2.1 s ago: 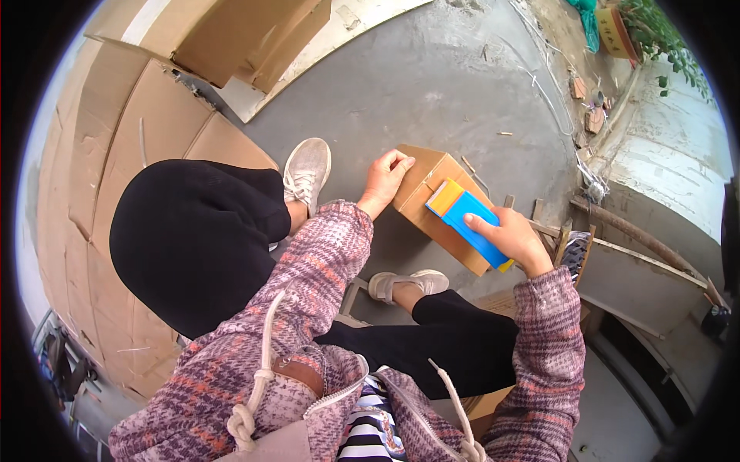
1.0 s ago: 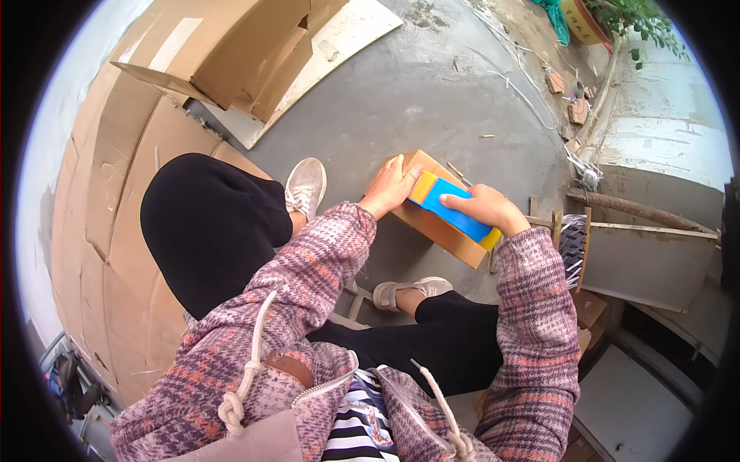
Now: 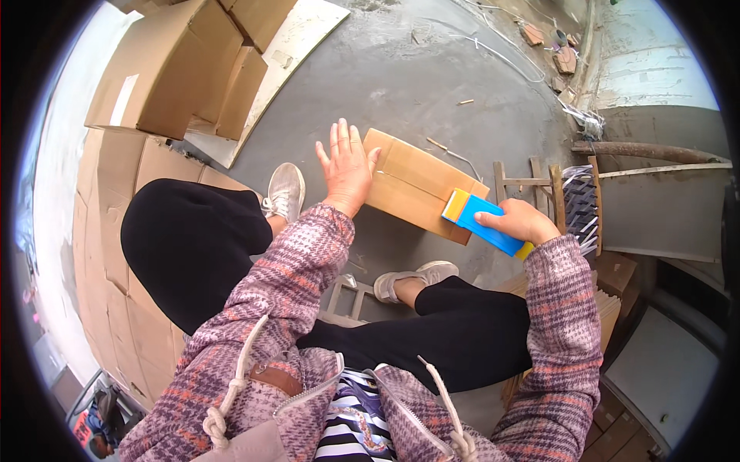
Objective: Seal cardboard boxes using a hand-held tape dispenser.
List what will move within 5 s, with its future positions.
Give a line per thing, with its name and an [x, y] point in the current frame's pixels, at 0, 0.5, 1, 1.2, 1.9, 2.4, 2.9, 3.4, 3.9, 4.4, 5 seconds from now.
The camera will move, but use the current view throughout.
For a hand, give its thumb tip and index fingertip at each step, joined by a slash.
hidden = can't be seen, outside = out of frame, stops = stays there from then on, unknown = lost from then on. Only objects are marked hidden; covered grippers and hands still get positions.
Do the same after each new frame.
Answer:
blue and orange tape dispenser: [486, 223] [483, 222] [487, 223] [506, 235] [499, 234] [474, 215] [584, 209] [580, 220] stops
brown cardboard box: [416, 187] [415, 186] [429, 190] [434, 192] hidden hidden [432, 190] [426, 191] [413, 190] [420, 190] [413, 189]
left hand: [383, 151]/[358, 128] [451, 184]/[452, 150] [443, 181]/[445, 147] [443, 186]/[446, 148] unknown
right hand: [478, 218]/[502, 222] [476, 216]/[497, 223] [485, 222]/[498, 226] [506, 233]/[511, 234] [500, 235]/[506, 233] [472, 211]/[479, 210] [579, 209]/[587, 220] [496, 174]/[492, 163] [493, 182]/[491, 182] [482, 183]/[489, 175] [481, 184]/[465, 176]

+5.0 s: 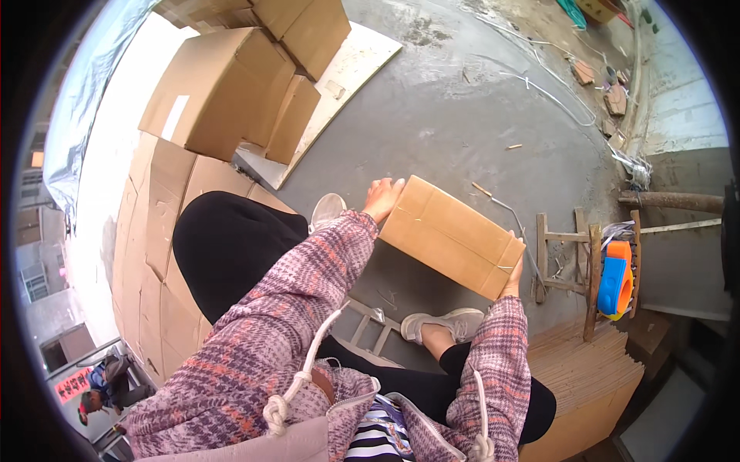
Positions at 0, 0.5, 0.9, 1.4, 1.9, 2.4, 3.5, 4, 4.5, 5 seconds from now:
brown cardboard box: [451, 236] [276, 129] [180, 76] [179, 75] [184, 59] stops
brown cardboard box: [584, 418] [584, 418] [584, 418] [584, 418] [584, 418] [577, 406] [534, 375] [444, 253] [439, 262] [446, 224]
left hand: [401, 177]/[396, 183] [78, 164]/[141, 112] [103, 123]/[100, 117] [215, 112]/[151, 124] [220, 122]/[172, 135] [537, 448]/[555, 427] outside/[525, 431] [428, 286]/[434, 262] [428, 276]/[419, 246] [405, 169]/[398, 161]
right hand: [521, 235]/[507, 225] [555, 176]/[498, 95] [175, 104]/[204, 59] [255, 135]/[276, 108] [470, 321]/[485, 269] [543, 455]/[542, 461] [546, 364]/[562, 338] [462, 253]/[497, 238] [461, 262]/[502, 242] [495, 287]/[519, 252]

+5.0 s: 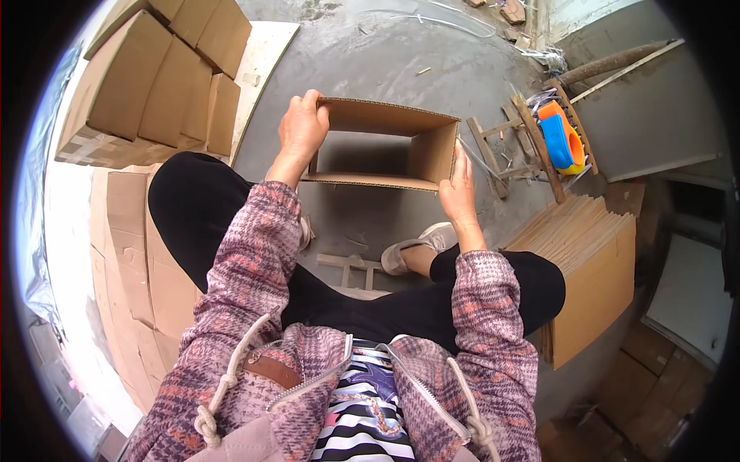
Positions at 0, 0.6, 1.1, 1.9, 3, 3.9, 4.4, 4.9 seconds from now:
blue and orange tape dispenser: [560, 140] [560, 140] [560, 140] [560, 140] [560, 140] [560, 140] [557, 139] [499, 104]
brown cardboard box: [382, 144] [388, 121] [382, 122] [377, 133] [393, 167] [390, 171] [396, 171] [400, 169]
left hand: [327, 107]/[320, 104] [344, 81]/[325, 80] [343, 90]/[330, 73] [312, 162]/[349, 113] [377, 243]/[402, 201] [411, 214]/[409, 165] stops
right hand: [447, 179]/[455, 140] [426, 152]/[423, 143] [397, 155]/[417, 158] [413, 145]/[448, 132] [423, 119]/[422, 106] [406, 128]/[415, 108] [552, 136]/[569, 143] [512, 113]/[507, 121]

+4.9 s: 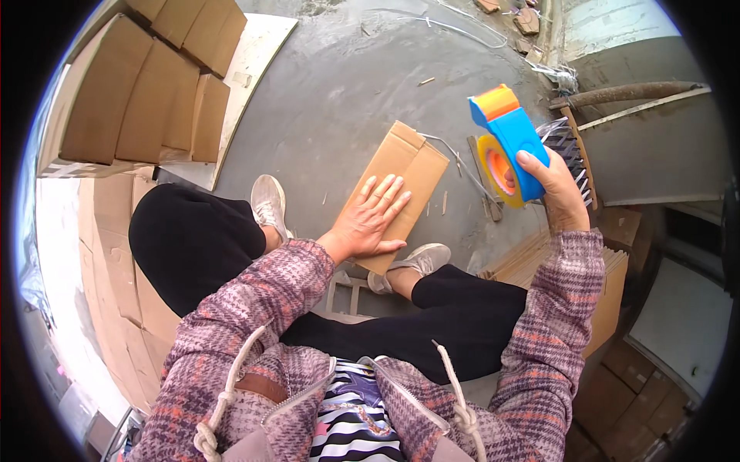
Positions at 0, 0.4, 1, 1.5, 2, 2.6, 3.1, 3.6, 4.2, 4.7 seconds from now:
blue and orange tape dispenser: [509, 144] [412, 150] [409, 149] [409, 149] [423, 162] stops
brown cardboard box: [393, 194] [384, 213] [391, 212] [391, 212] [391, 212] [388, 202] [384, 204] [388, 206] [387, 206] [389, 201]
left hand: [406, 243]/[406, 192] [408, 238]/[410, 193] [386, 123]/[398, 137] [391, 129]/[392, 139] [389, 137]/[388, 144] [394, 149]/[387, 155] [393, 166]/[394, 155] [392, 194]/[375, 178] [384, 279]/[411, 249] [390, 269]/[417, 242]
right hand: [521, 156]/[513, 158] [421, 153]/[428, 157] [423, 159]/[434, 161] [421, 160]/[436, 162] [435, 169]/[452, 175] [434, 172]/[451, 179] [436, 174]/[455, 179] [421, 165]/[438, 174] [413, 162]/[432, 163] [410, 158]/[424, 168]

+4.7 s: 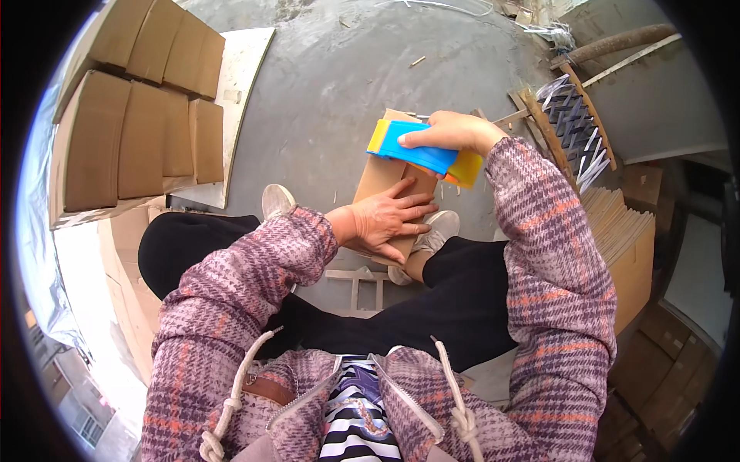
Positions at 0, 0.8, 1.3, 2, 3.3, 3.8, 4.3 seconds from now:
blue and orange tape dispenser: [421, 150] [415, 162] [420, 158] [422, 155] [481, 184] [477, 187] [468, 185]
left hand: [404, 261]/[430, 229] [386, 276]/[416, 250] [400, 268]/[423, 251] [407, 255]/[430, 225] [425, 214]/[423, 150] [417, 213]/[418, 150] unknown
right hand: [403, 145]/[423, 151] [401, 156]/[426, 158] [411, 152]/[437, 167] [408, 147]/[435, 157] [479, 177]/[489, 182] [484, 190]/[487, 193] [461, 183]/[477, 185]

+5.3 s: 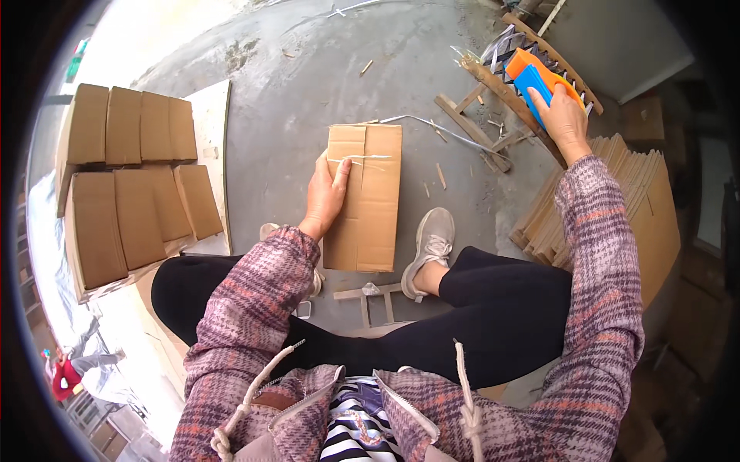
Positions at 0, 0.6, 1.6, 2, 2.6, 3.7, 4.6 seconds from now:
blue and orange tape dispenser: [539, 88] [548, 97] [541, 91] [422, 233] [390, 235] [401, 226] [414, 241]
left hand: [348, 161]/[329, 148] [338, 157]/[347, 162] [358, 154]/[354, 139] [341, 214]/[366, 208] [321, 213]/[327, 218] [392, 287]/[395, 279] [391, 282]/[401, 277]
right hand: [528, 86]/[556, 91] [405, 125]/[412, 114] [540, 111]/[553, 104] [426, 275]/[446, 237] [376, 245]/[415, 231] [376, 230]/[415, 225] [394, 242]/[430, 237]

